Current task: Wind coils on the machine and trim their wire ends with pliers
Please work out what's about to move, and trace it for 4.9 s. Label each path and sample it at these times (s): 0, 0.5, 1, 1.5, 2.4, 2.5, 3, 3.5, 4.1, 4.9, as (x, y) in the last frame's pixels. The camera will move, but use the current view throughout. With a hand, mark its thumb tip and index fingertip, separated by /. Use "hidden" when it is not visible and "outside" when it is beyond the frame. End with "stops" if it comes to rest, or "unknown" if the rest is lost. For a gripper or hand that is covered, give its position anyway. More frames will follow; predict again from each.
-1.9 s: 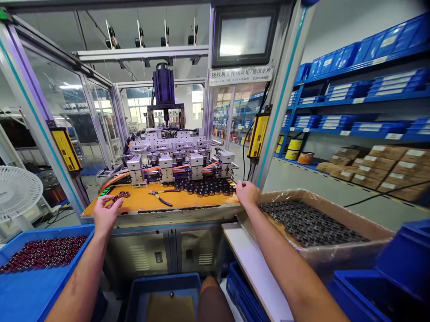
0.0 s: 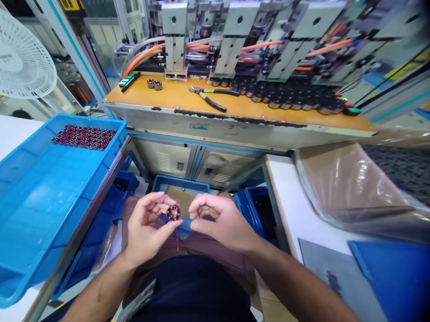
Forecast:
red-wire wound coil: (173, 213) (179, 218) (182, 216) (178, 217) (184, 227) (185, 226) (184, 226) (188, 230) (197, 246) (190, 239)
left hand: (180, 222)/(165, 195) (184, 232)/(168, 195) (182, 226)/(172, 195) (181, 228)/(178, 211) (185, 238)/(187, 221) (186, 238)/(188, 221) (186, 239)/(186, 222) (189, 243)/(190, 223) (194, 259)/(200, 233) (192, 256)/(193, 235)
right hand: (183, 230)/(189, 219) (186, 225)/(193, 219) (192, 218)/(195, 226) (196, 213)/(198, 220) (194, 222)/(198, 227) (191, 227)/(195, 226) (196, 233)/(200, 230) (193, 232)/(200, 230) (186, 237)/(186, 234) (196, 231)/(199, 241)

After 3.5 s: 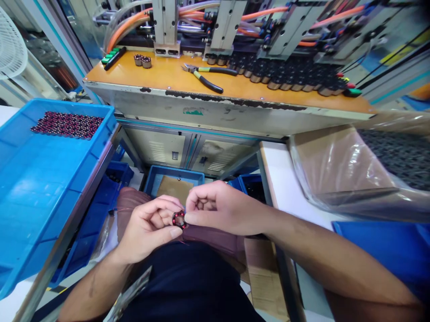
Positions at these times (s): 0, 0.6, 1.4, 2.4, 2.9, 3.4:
red-wire wound coil: (179, 220) (189, 235) (182, 230) (180, 233) stops
left hand: (181, 233)/(182, 213) (187, 248)/(193, 222) (184, 246)/(185, 225) (182, 254)/(184, 225) (175, 254)/(183, 226) (176, 251)/(184, 226)
right hand: (185, 222)/(192, 220) (178, 227)/(178, 224) (189, 221)/(192, 231) (189, 230)/(195, 241) (194, 238)/(188, 230) (194, 239)/(188, 237)

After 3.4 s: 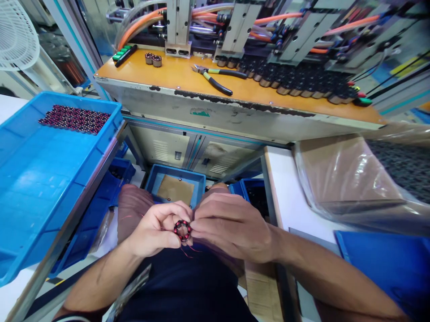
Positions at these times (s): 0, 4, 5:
red-wire wound coil: (182, 230) (186, 223) (180, 200)
right hand: (198, 236)/(193, 234) (199, 221)/(195, 225) (188, 206)/(194, 216)

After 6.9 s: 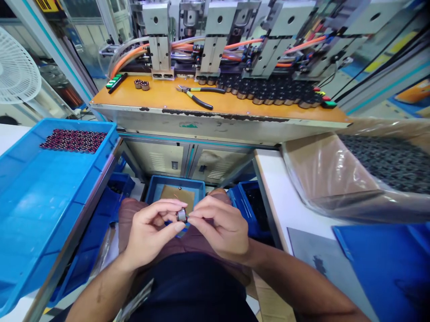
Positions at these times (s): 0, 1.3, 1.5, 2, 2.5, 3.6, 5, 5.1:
red-wire wound coil: (181, 216) (150, 208) (134, 210) (147, 207) (160, 208) (161, 209) (162, 216) (162, 216)
green and black cutting pliers: (195, 94) (195, 94) (189, 97) (205, 168) (189, 239) (188, 236) (192, 239) (191, 239)
left hand: (184, 225)/(184, 210) (148, 216)/(150, 210) (137, 218)/(136, 212) (148, 218)/(147, 209) (159, 218)/(161, 208) (160, 219)/(162, 211) (161, 229)/(148, 218) (160, 229)/(148, 218)
right hand: (191, 216)/(189, 221) (177, 100)/(183, 85) (181, 107)/(192, 105) (207, 183)/(200, 170) (193, 271)/(178, 227) (193, 261)/(176, 222) (203, 268)/(182, 223) (203, 267)/(181, 224)

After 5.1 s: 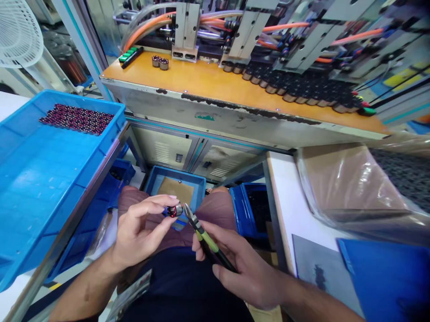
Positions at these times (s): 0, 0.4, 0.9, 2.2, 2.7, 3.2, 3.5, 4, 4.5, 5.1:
red-wire wound coil: (175, 210) (174, 212) (175, 211) (43, 176) (100, 153) (100, 143) hidden hidden hidden hidden
copper-wire wound coil: (156, 62) (156, 62) (156, 62) (156, 62) (156, 62) (156, 62) (156, 62) (143, 54) (99, 48) (151, 198)
green and black cutting pliers: (204, 237) (202, 238) (204, 237) hidden hidden hidden (194, 73) (196, 67) (190, 69) (201, 75)
left hand: (169, 223)/(163, 212) (170, 224)/(164, 213) (170, 224)/(166, 213) (52, 177)/(52, 172) (104, 154)/(104, 150) (105, 149)/(100, 139) (87, 121)/(77, 109) (150, 49)/(147, 46) (121, 58)/(108, 42) (156, 207)/(139, 175)
right hand: (214, 268)/(197, 221) (212, 269)/(196, 223) (208, 263)/(189, 237) unknown

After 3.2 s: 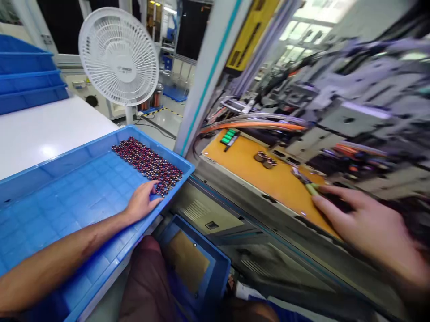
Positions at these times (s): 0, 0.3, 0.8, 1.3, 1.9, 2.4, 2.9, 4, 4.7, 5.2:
copper-wire wound coil: (260, 157) (260, 157) (259, 139) (238, 135) outside outside outside outside outside outside
green and black cutting pliers: hidden (316, 180) (328, 178) (319, 177) (387, 224) stops
left hand: (161, 199)/(160, 184) (169, 177)/(164, 159) (277, 142)/(271, 135) (262, 153)/(253, 134) outside outside unknown

